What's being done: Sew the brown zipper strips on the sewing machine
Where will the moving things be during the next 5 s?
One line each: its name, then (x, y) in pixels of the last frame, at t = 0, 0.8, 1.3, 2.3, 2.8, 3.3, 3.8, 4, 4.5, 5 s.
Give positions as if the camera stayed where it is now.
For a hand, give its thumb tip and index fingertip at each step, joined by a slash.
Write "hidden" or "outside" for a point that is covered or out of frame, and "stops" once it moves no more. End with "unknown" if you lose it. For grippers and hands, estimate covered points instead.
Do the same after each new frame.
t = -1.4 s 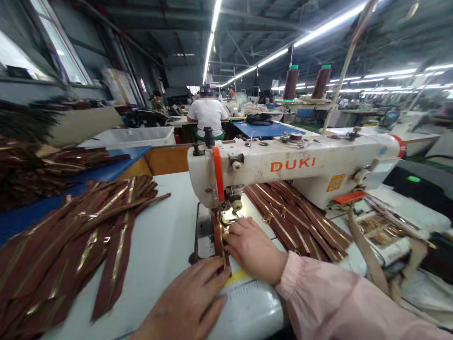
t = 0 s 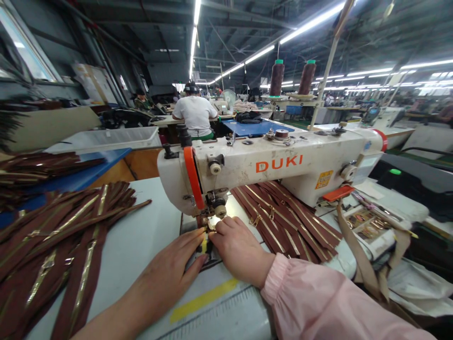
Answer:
brown zipper strip with gold teeth: (202, 223) (196, 232) (192, 245) (135, 317) (107, 325) (109, 327) (109, 328) (109, 329) (110, 331) outside
left hand: (204, 254)/(206, 236) (194, 263)/(198, 254) (176, 281)/(207, 262) unknown
right hand: (213, 245)/(214, 246) (217, 241)/(219, 248) (215, 264)/(211, 272) (192, 256)/(195, 261) (205, 250)/(197, 253) (208, 257)/(206, 261) (211, 254)/(211, 261) (216, 252)/(214, 259) (215, 252)/(213, 257) (209, 253)/(209, 254)

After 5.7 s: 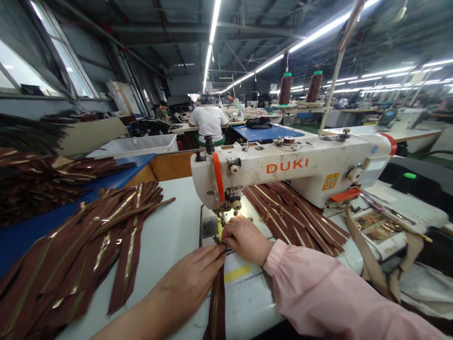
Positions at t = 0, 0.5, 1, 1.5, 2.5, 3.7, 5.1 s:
brown zipper strip with gold teeth: (217, 297) (225, 286) (229, 285) (230, 284) (230, 278) (232, 275) (233, 290)
left hand: (209, 272)/(229, 262) (216, 257)/(229, 246) (219, 244)/(228, 234) (221, 240)/(228, 231) (221, 239)/(230, 233) (238, 303)/(250, 282) (225, 273)/(239, 267)
right hand: (224, 240)/(224, 243) (231, 234)/(228, 239) (228, 244)/(231, 249) (230, 244)/(232, 247) (231, 242)/(232, 245) (241, 270)/(235, 277) (238, 279)/(239, 280)

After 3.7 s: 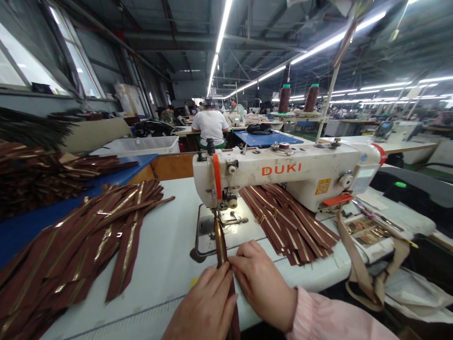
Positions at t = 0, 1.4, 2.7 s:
brown zipper strip with gold teeth: (225, 269) (225, 284) (222, 268)
left hand: (230, 294)/(242, 277) (219, 267)/(232, 263) (217, 249)/(227, 242)
right hand: (234, 266)/(228, 273) (231, 274)/(232, 276) (228, 251)/(229, 253)

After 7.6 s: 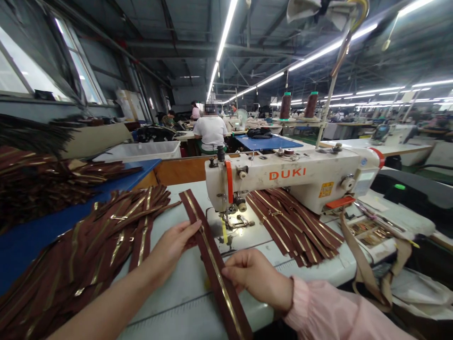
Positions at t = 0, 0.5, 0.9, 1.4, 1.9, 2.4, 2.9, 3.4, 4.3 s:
brown zipper strip with gold teeth: (213, 264) (222, 248) (223, 246) (223, 246) (224, 242) (223, 240) (225, 241) (228, 237) (227, 238)
left hand: (206, 223)/(205, 231) (217, 224)/(217, 219) (222, 248)/(227, 236) (222, 250)/(228, 239) (223, 242)/(228, 236) (224, 241)/(228, 233) (224, 241)/(228, 233) (228, 240)/(229, 232) (229, 241)/(230, 232)
right hand: (217, 273)/(222, 285) (230, 249)/(230, 254) (230, 248)/(227, 248) (229, 250)/(228, 254) (238, 233)/(235, 237) (228, 218)/(229, 222) unknown

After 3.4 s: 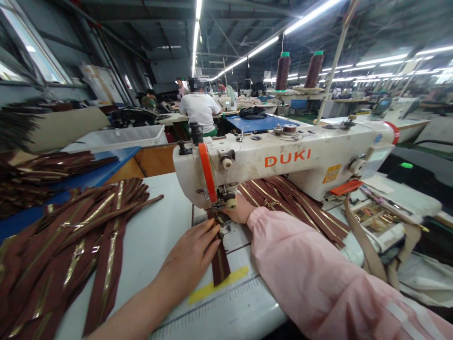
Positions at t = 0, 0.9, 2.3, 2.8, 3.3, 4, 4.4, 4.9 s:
left hand: (218, 242)/(219, 230) (219, 242)/(221, 229) (219, 241)/(222, 231) (219, 242)/(222, 232) (219, 242)/(221, 231) (220, 288)/(230, 271) (222, 296)/(233, 281) (216, 297)/(231, 278)

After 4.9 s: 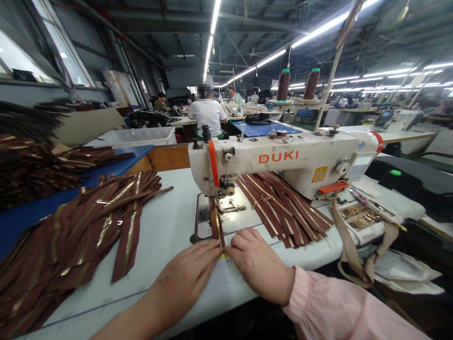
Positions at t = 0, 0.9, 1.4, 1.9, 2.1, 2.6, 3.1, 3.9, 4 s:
brown zipper strip with gold teeth: (216, 223) (216, 222) (215, 222) (215, 216) (214, 213) (215, 207) stops
left hand: (212, 262)/(225, 251) (216, 264)/(230, 248) (215, 265)/(228, 248) (218, 254)/(227, 241) (219, 245)/(225, 234) (218, 233)/(220, 222) (214, 221)/(219, 215) stops
right hand: (228, 258)/(225, 256) (221, 229)/(223, 230) (220, 232)/(225, 234) (223, 226)/(226, 230) (223, 224)/(225, 227) (222, 221)/(223, 223) stops

